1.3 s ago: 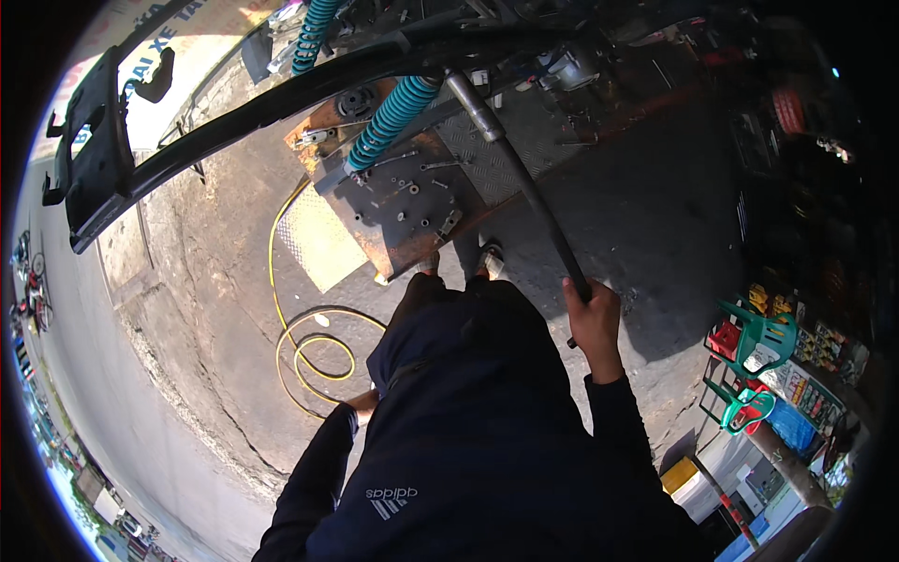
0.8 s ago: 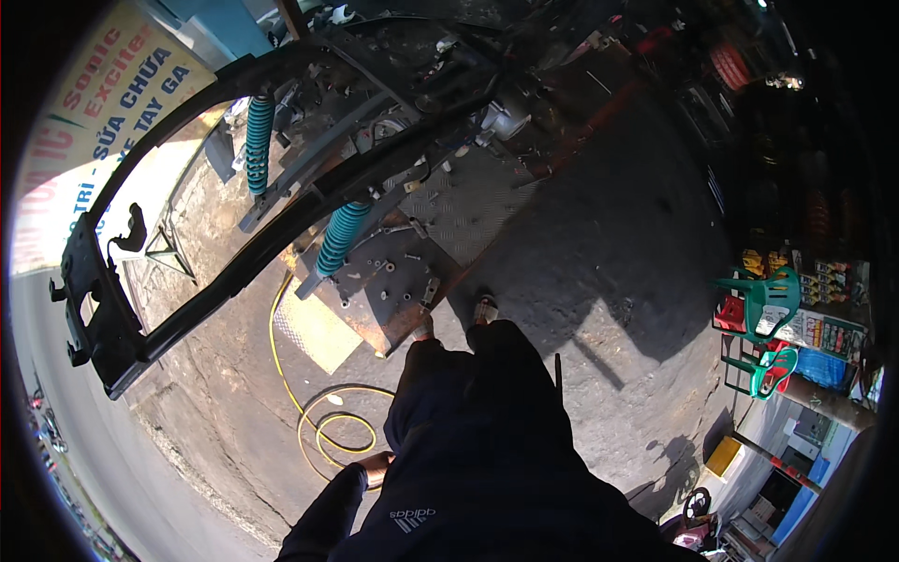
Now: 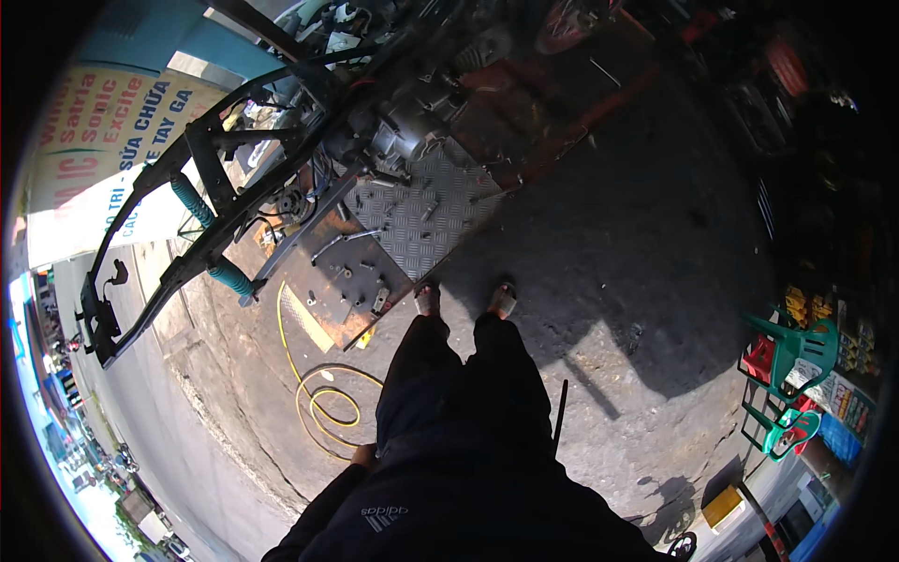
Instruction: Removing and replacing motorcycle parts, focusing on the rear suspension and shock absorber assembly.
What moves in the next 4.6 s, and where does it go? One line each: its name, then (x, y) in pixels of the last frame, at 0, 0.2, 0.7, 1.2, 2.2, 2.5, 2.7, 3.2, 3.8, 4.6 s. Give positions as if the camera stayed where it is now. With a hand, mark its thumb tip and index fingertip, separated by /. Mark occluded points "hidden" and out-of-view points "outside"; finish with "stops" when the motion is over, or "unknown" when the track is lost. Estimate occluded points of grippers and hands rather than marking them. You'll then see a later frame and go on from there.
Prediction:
long black L-shaped wrench bar: (560, 414) (564, 409) (551, 355) (441, 308) (312, 349) (335, 361) (324, 352) (343, 349) (337, 357) (332, 354)
chrome socket: (430, 211) (430, 211) (439, 213) (339, 219) (210, 280) (217, 276) (213, 284) (228, 285) (216, 291) (218, 288)
left hand: (390, 458)/(386, 450) (381, 450)/(378, 445) (444, 231)/(438, 224) (336, 224)/(361, 226) (242, 255)/(260, 258) (244, 251)/(262, 253) (249, 267)/(267, 265) (301, 325)/(318, 313) (306, 340)/(318, 318) (300, 346)/(315, 319)
right hand: (551, 466)/(551, 465) (556, 454)/(557, 453) (539, 388)/(537, 395) (497, 387)/(497, 360) (367, 411)/(366, 391) (390, 419)/(404, 395) (388, 427)/(396, 397) (403, 426)/(417, 412) (385, 432)/(397, 418) (403, 429)/(387, 421)

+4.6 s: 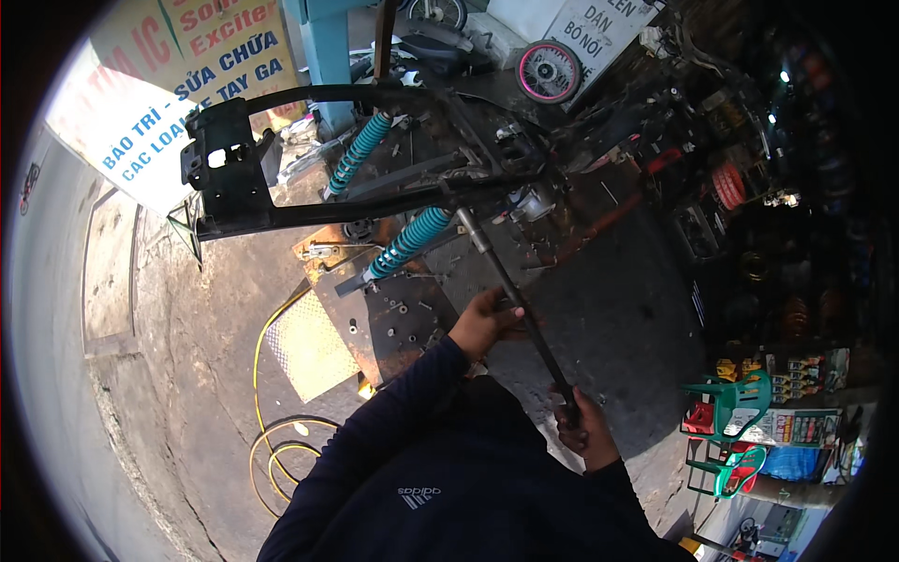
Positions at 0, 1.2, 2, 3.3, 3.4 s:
long black L-shaped wrench bar: (532, 326) (532, 334) (561, 318) (566, 249) (572, 245)
chrome socket: (472, 229) (463, 222) (481, 257) (465, 224) (467, 224)
left hand: (525, 309)/(526, 293) (477, 237)/(487, 238) (492, 257)/(512, 277) (458, 222)/(487, 237) (454, 223)/(485, 237)
right hand: (588, 385)/(556, 393) (586, 395)/(582, 389) (496, 328)/(513, 322) (602, 226)/(597, 221) (621, 217)/(615, 210)

